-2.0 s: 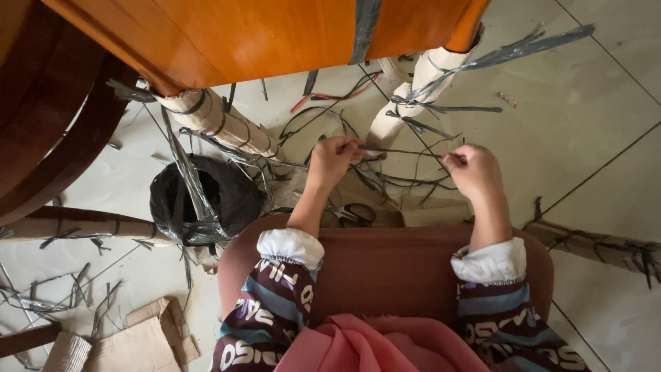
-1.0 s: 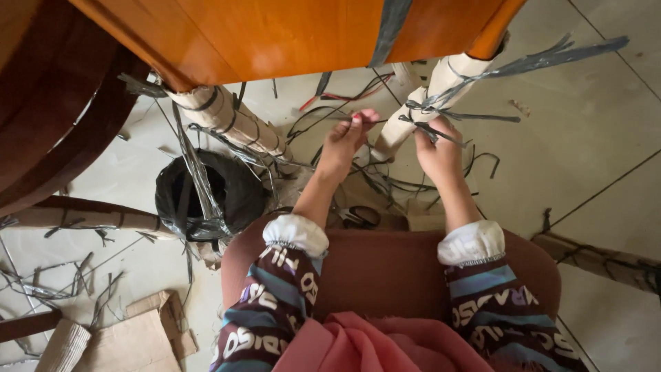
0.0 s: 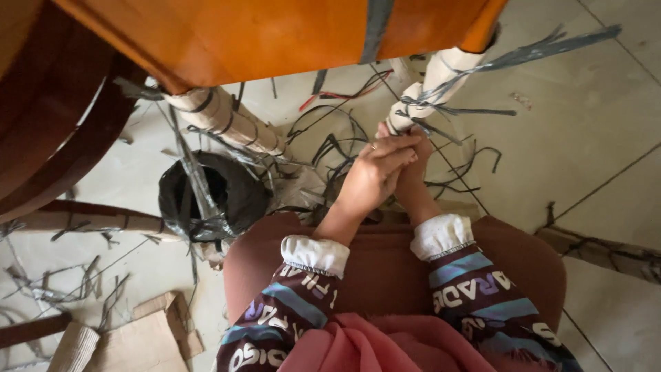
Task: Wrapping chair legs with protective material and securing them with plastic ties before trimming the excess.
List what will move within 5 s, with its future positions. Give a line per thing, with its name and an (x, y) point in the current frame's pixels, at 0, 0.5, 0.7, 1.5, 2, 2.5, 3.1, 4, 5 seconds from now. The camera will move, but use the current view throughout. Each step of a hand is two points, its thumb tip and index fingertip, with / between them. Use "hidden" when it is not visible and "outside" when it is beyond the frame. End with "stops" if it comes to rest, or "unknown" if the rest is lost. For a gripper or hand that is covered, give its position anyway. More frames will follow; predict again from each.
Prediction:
thin black plastic tie: (396, 131) (408, 145) (416, 145) (404, 135) (402, 127) (404, 135) (404, 140) (390, 132) (400, 131)
left hand: (410, 160)/(415, 153) (405, 144)/(418, 135) (401, 146)/(420, 146) (392, 133)/(406, 121) (390, 123)/(394, 104) (395, 142)/(396, 140) (398, 135)/(396, 134) (361, 114)/(366, 107) (400, 129)/(402, 131)
right hand: (397, 133)/(395, 136) (405, 162)/(401, 158) (403, 163)/(395, 158) (412, 144)/(405, 147) (407, 137)/(398, 139) (410, 146)/(410, 141) (412, 146)/(411, 139) (395, 153)/(405, 157) (409, 144)/(418, 149)

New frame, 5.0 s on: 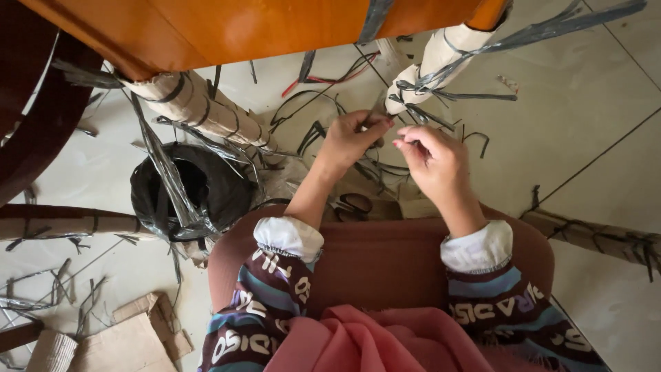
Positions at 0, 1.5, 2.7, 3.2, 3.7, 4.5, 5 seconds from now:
thin black plastic tie: (386, 123) (393, 121) (393, 127) (389, 123) (374, 134) (372, 122) (372, 122)
wide gray-black plastic strip: hidden hidden hidden hidden hidden (350, 147) (371, 130)
left hand: (386, 122)/(387, 124) (384, 134)/(383, 125) (376, 136)/(380, 127) (363, 127)/(365, 121) (329, 125)/(340, 120) (334, 150)/(341, 135) (372, 155)/(363, 122)
right hand: (396, 136)/(404, 141) (390, 126)/(391, 122) (389, 134)/(383, 143) (405, 121)/(399, 128) (395, 159)/(392, 162) (360, 157)/(361, 152) (378, 168)/(383, 160)

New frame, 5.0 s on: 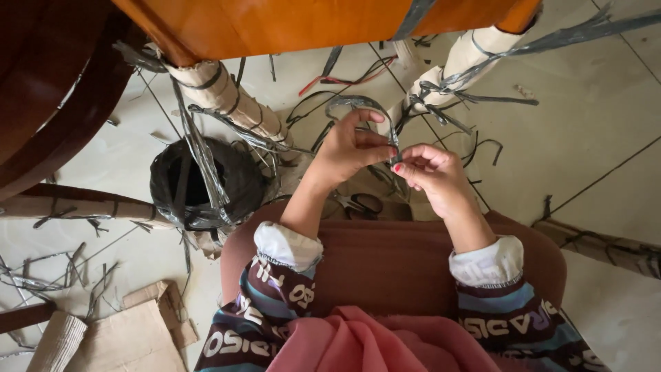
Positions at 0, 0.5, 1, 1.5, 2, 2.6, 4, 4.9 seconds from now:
wide gray-black plastic strip: (390, 129) (393, 128) (405, 127) (404, 130) (408, 131) (410, 128) (507, 122) (367, 188)
left hand: (391, 154)/(382, 120) (393, 160)/(381, 116) (394, 161)/(389, 118) (395, 163)/(391, 116) (396, 164)/(392, 118) (397, 156)/(393, 114) (356, 168)/(347, 172) (340, 120)/(342, 139)
right hand: (395, 168)/(400, 160) (402, 153)/(404, 149) (406, 156)/(407, 153) (407, 156)/(409, 152) (407, 154)/(408, 152) (408, 151)/(412, 151) (501, 139)/(508, 116) (388, 228)/(370, 188)

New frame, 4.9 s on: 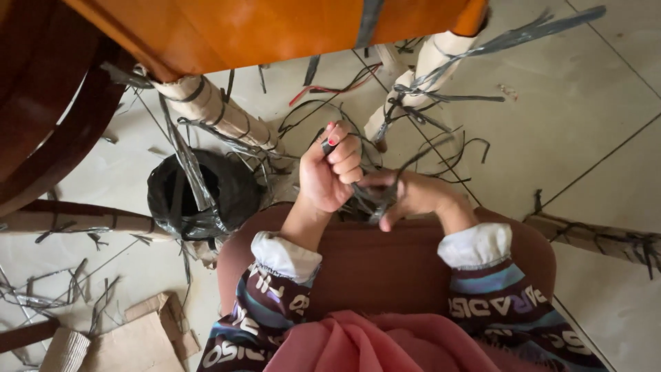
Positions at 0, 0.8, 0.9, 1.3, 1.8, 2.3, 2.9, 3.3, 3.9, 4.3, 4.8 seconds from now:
wide gray-black plastic strip: (358, 188) (371, 156) (372, 159) (371, 171) (425, 177) (380, 175) (382, 176) (405, 165) (402, 175) stops
left hand: (328, 123)/(331, 142) (347, 136)/(346, 154) (344, 136)/(342, 155) (355, 146)/(344, 148) (361, 211)/(351, 188) (390, 172)/(392, 174) (390, 165)/(388, 159) (403, 173)/(400, 166) (405, 184)/(402, 160) (405, 184)/(401, 168) (404, 182)/(400, 165)
right hand: (382, 227)/(363, 189) (379, 159)/(378, 188) (366, 168)/(378, 194) (389, 160)/(380, 182) (418, 181)/(395, 176) (376, 204)/(389, 216) (391, 206)/(391, 191) (405, 170)/(416, 157) (407, 167)/(409, 167) (409, 166)/(411, 169) (412, 162)/(414, 167)

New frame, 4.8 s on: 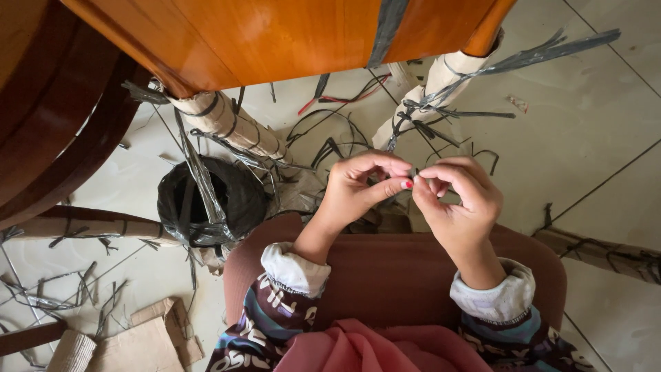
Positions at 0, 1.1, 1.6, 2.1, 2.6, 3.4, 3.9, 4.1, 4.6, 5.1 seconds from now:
left hand: (410, 186)/(406, 168) (405, 176)/(406, 148) (404, 176)/(404, 155) (404, 176)/(402, 167) (406, 178)/(399, 157) (399, 173)/(394, 132) (404, 174)/(394, 131) stops
right hand: (419, 166)/(421, 172) (419, 176)/(423, 174) (417, 178)/(419, 173) (418, 177)/(419, 170) (414, 173)/(416, 168) (414, 177)/(418, 166) (415, 175)/(420, 158) (414, 177)/(420, 158) (421, 176)/(433, 158) (417, 176)/(425, 162)

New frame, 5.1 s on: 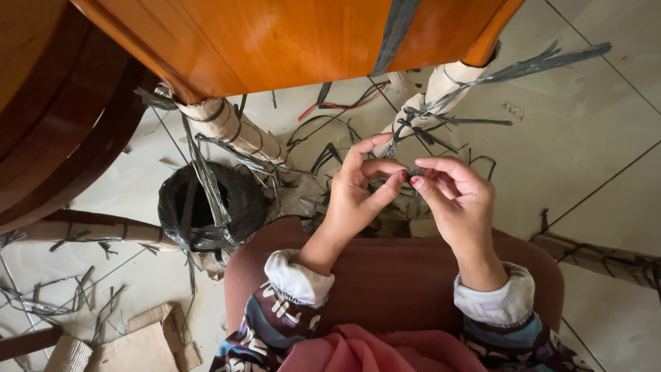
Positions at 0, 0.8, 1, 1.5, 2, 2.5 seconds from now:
wide gray-black plastic strip: (412, 175) (408, 183) (410, 185) (408, 184) (407, 186) (413, 192)
left hand: (401, 178)/(387, 134) (399, 174)/(393, 160) (401, 179)/(404, 180) (403, 179)/(390, 156) (403, 183)/(388, 149) (411, 190)/(410, 182)
right hand: (413, 179)/(420, 165) (412, 184)/(420, 169) (415, 182)/(423, 169) (410, 184)/(415, 169) (415, 184)/(418, 180) (418, 183)/(419, 180)

